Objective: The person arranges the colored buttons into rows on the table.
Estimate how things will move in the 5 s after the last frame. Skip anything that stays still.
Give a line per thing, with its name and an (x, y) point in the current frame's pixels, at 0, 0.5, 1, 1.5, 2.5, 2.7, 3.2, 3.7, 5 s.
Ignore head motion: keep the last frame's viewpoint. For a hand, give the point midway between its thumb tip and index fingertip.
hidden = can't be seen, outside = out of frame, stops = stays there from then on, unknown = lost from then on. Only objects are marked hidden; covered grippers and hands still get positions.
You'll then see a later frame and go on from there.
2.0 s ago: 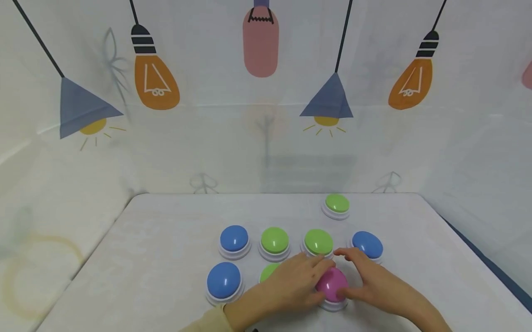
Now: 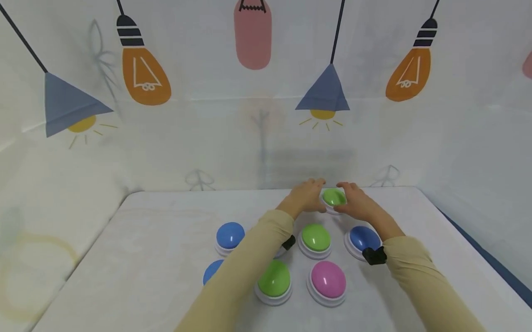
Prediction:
green button with white base: (333, 200) (333, 200) (332, 198) (333, 198) (333, 198) (334, 196) (338, 193) (336, 196) (369, 248)
left hand: (328, 198) (328, 197) (329, 204) (328, 203) (331, 203) (332, 203) (332, 195) (333, 198) (367, 251)
right hand: (338, 198) (341, 201) (340, 201) (339, 202) (339, 201) (339, 199) (342, 195) (342, 198) (378, 250)

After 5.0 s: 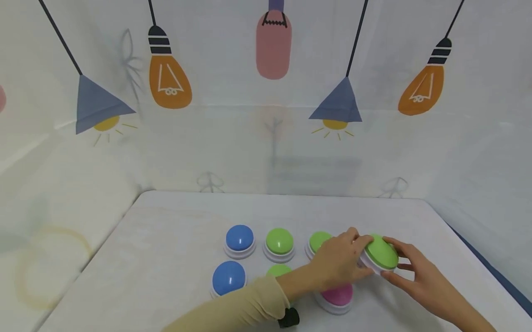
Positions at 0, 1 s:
green button with white base: (380, 255) (395, 299)
left hand: (376, 259) (387, 308)
right hand: (387, 258) (402, 307)

